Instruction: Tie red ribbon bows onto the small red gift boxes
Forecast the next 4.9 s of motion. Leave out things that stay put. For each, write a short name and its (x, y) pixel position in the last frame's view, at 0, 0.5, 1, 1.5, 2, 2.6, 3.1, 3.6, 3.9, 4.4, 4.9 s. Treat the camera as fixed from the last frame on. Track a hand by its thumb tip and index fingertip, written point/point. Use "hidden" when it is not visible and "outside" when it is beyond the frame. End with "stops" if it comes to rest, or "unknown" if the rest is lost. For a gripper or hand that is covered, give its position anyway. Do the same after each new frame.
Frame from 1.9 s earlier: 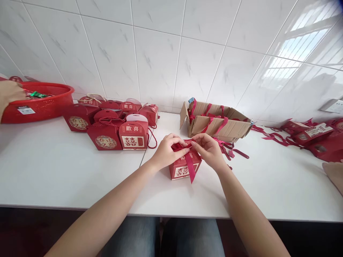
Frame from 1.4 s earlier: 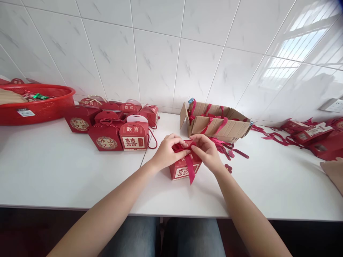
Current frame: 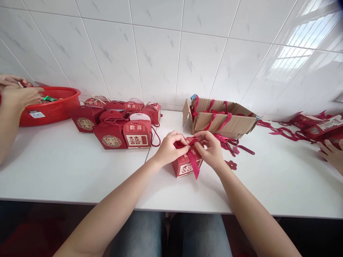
red satin ribbon: (191, 151) (189, 151) (185, 147) (186, 148) (183, 150) (184, 149) stops
left hand: (189, 147)/(186, 148) (188, 146)/(186, 147) (177, 140)/(182, 139) (179, 140)/(178, 137) (178, 141)/(178, 143) (178, 141)/(177, 141) (178, 142)/(178, 143) (178, 142)/(178, 139) (181, 139)/(181, 138) (182, 140)/(184, 140) (179, 141)/(182, 141)
right hand: (197, 143)/(195, 139) (200, 144)/(194, 142) (196, 142)/(193, 136) (195, 147)/(189, 144) (191, 155)/(183, 156) (196, 152)/(187, 149) (196, 154)/(185, 153) (195, 148)/(189, 145) (196, 141)/(193, 141) (198, 144)/(194, 138) (195, 147)/(192, 135)

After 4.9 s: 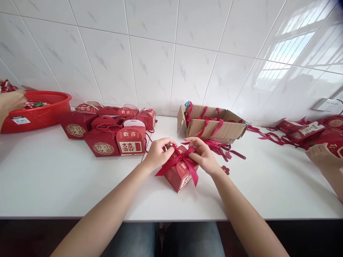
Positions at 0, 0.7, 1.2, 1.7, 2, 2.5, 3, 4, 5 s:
small red gift box: (181, 172) (182, 168) (187, 172) (258, 158) (297, 151) stops
red satin ribbon: (181, 157) (183, 154) (194, 159) (260, 153) (301, 149) stops
small red gift box with cord handle: (131, 139) (131, 139) (131, 139) (131, 139) (131, 139) (133, 137) (145, 133) (177, 146) (174, 146)
left hand: (173, 148)/(176, 148) (173, 148)/(173, 147) (167, 150)/(172, 151) (168, 152)/(172, 149) (168, 152)/(173, 147) (144, 140)/(118, 130) (153, 144)/(126, 123) (164, 142)/(161, 142) (149, 134)/(148, 141)
right hand: (189, 154)/(186, 141) (192, 151)/(187, 138) (178, 190)/(210, 161) unknown

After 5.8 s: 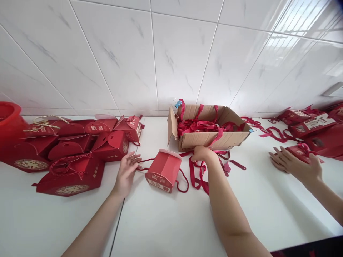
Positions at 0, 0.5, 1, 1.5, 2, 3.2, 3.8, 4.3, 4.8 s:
small red gift box with cord handle: (163, 171) (165, 172) (169, 162) (169, 161) (170, 161) (170, 164) (170, 169) (170, 169) (167, 169)
left hand: (137, 163)/(135, 154) (152, 186)/(163, 166) (174, 165)/(163, 159) (166, 154)/(159, 156) (167, 158)/(169, 157) (166, 162)/(165, 158) (173, 154)/(175, 160) (174, 154)/(178, 158) (170, 145)/(171, 149)
right hand: (268, 202)/(285, 197) (187, 154)/(186, 153) (192, 164)/(199, 161) (191, 167)/(187, 169) (187, 171)/(185, 171) (183, 164)/(185, 169) (183, 162)/(178, 164) (182, 159)/(185, 155) (175, 147)/(172, 149)

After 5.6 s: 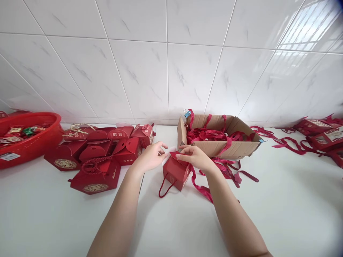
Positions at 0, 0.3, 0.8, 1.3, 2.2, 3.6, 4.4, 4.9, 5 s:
small red gift box with cord handle: (177, 172) (177, 173) (177, 173) (178, 175) (177, 173) (177, 173) (175, 188) (176, 194) (175, 194)
red satin ribbon: (195, 181) (195, 180) (195, 179) (195, 180) (191, 166) (176, 160) (187, 166) (193, 171) (193, 169)
left hand: (170, 153)/(169, 150) (171, 154)/(170, 152) (169, 155)/(170, 152) (171, 158)/(172, 156) (157, 140)/(158, 143) (125, 130)/(125, 125) (163, 125)/(159, 122) (163, 113)/(160, 112) (165, 112)/(161, 109)
right hand: (176, 156)/(182, 163) (176, 156)/(181, 162) (176, 158)/(181, 163) (174, 157)/(178, 162) (191, 152)/(194, 157) (210, 156)/(202, 153) (209, 128)/(206, 132) (202, 127)/(203, 128) (201, 125)/(202, 126)

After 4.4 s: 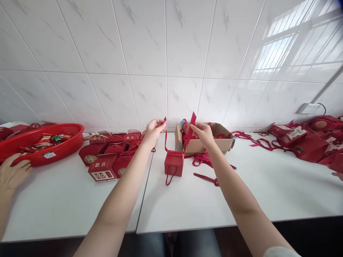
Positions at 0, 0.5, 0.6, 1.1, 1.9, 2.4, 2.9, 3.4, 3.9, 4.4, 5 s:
small red gift box with cord handle: (174, 163) (175, 166) (175, 166) (174, 166) (178, 168) (180, 186) (185, 202) (185, 201) (184, 201) (183, 196) (183, 198)
red satin ribbon: (181, 148) (184, 151) (185, 150) (184, 150) (186, 148) (190, 160) (188, 151) (187, 153) (187, 155) (187, 154) (186, 157)
left hand: (166, 125)/(164, 123) (167, 118)/(165, 118) (168, 117)/(166, 116) (164, 119)/(164, 113) (171, 114)/(170, 112) (171, 124)/(170, 121) (191, 136)/(189, 134) (193, 134)/(189, 132) (189, 146)/(185, 149) (183, 143)/(182, 139) (193, 144)/(195, 146)
right hand: (191, 125)/(191, 128) (187, 124)/(189, 126) (187, 123)/(189, 125) (189, 121)/(189, 124) (190, 117)/(190, 120) (197, 127)/(198, 132) (188, 139)/(189, 141) (186, 143)/(186, 148) (188, 141)/(188, 146) (192, 146)/(195, 153) (194, 152)/(185, 154)

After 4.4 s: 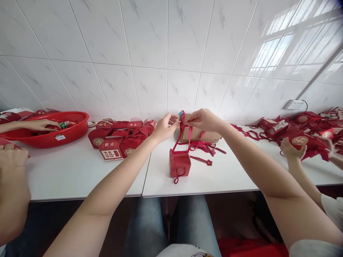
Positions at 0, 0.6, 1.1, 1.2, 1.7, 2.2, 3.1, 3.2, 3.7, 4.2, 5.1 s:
red satin ribbon: (183, 131) (183, 132) (183, 135) (183, 140) (186, 156) (184, 157) (183, 157) (184, 157) (183, 158) (184, 158) (186, 160)
left hand: (181, 122)/(180, 120) (188, 122)/(190, 124) (182, 119)/(184, 123) (179, 119)/(180, 123) (169, 130)/(170, 131) (171, 134)/(170, 135) (174, 125)/(174, 127) (177, 120)/(178, 122) (159, 128)/(160, 129) (165, 134)/(165, 136) (174, 160)/(178, 152)
right hand: (188, 124)/(189, 129) (189, 128)/(182, 129) (194, 138)/(188, 141) (195, 146)/(190, 148) (208, 188)/(202, 188) (207, 200)/(202, 199) (208, 207)/(203, 205) (208, 207)/(202, 206) (216, 200)/(211, 197) (219, 201)/(214, 197) (214, 195)/(210, 195)

